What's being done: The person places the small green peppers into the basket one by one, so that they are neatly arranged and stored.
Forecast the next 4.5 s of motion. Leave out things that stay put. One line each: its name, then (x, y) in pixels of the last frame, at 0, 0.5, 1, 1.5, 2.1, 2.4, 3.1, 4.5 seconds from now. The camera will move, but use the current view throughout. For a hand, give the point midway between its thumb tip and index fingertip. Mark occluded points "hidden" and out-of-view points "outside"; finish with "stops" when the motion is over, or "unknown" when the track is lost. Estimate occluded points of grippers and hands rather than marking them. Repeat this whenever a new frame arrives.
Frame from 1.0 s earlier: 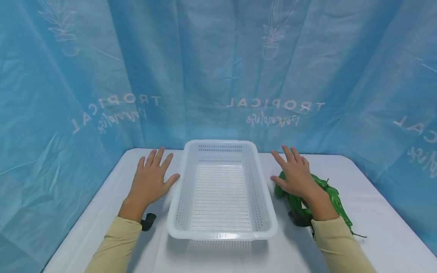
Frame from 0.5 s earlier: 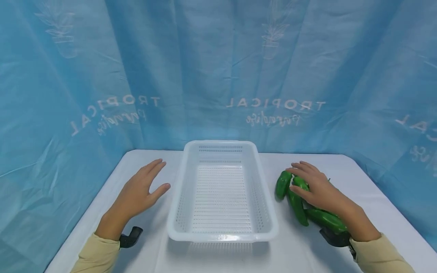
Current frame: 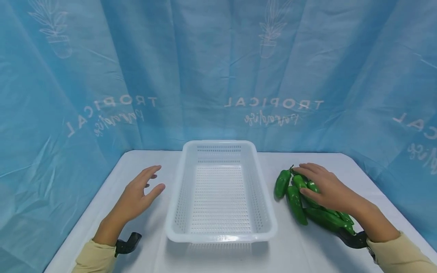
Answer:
small green pepper: (282, 184) (282, 184) (282, 184) (282, 184) (282, 184) (282, 184) (280, 186) (294, 146)
left hand: (163, 177) (170, 177) (181, 163) stops
right hand: (298, 182) (299, 184) (296, 184) (290, 184) (283, 181) (282, 181) (282, 181) (294, 149)

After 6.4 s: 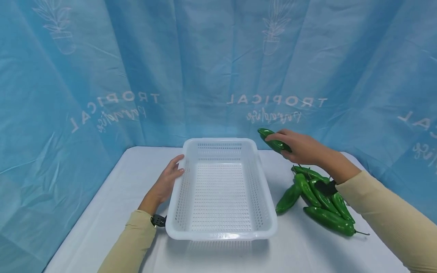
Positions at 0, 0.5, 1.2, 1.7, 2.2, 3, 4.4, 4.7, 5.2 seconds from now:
small green pepper: (275, 142) (252, 146) (229, 157) (219, 168) (210, 182) (214, 193) (216, 223) stops
right hand: (275, 147) (255, 150) (231, 159) (221, 170) (213, 183) (215, 195) (215, 225) (215, 226) (220, 209)

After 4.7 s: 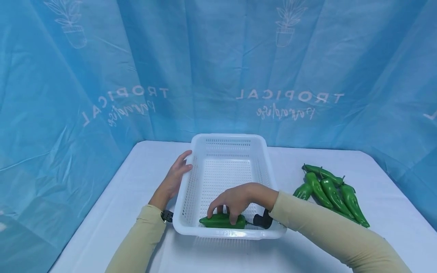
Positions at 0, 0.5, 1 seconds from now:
right hand: (221, 224) (227, 207) (264, 185)

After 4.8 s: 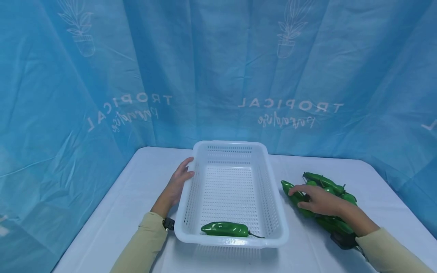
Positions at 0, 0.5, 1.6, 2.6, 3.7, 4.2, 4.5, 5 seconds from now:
small green pepper: (298, 199) (303, 198) (310, 192) (292, 167) (274, 159) (264, 162) (251, 169) (234, 181)
right hand: (293, 202) (299, 201) (307, 198) (291, 175) (274, 166) (264, 169) (251, 176) (233, 187)

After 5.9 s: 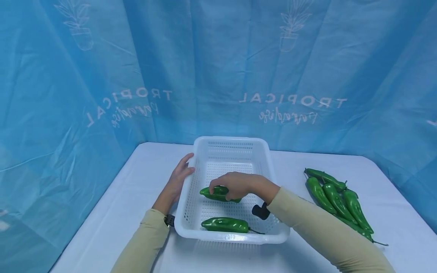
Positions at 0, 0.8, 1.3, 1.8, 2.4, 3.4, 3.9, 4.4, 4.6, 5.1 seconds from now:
small green pepper: (221, 194) (223, 201) (224, 208) stops
small green pepper: (355, 230) (355, 230) (355, 230) (355, 230) (355, 230) (355, 230) (355, 230) (348, 236) (347, 237) (341, 233)
right hand: (221, 198) (222, 204) (221, 211) (220, 214) (227, 205) (323, 208) (337, 223) (338, 230) (337, 230) (333, 231)

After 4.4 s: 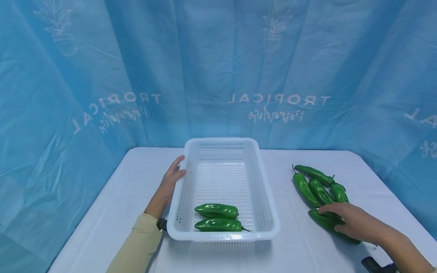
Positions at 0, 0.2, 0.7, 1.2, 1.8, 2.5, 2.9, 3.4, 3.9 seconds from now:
small green pepper: (334, 226) (333, 226) (328, 224) (317, 220) (315, 215) (310, 202) (300, 182) (278, 168) (255, 168)
right hand: (328, 223) (327, 223) (323, 224) (313, 222) (313, 219) (310, 204) (301, 187) (280, 174) (257, 171)

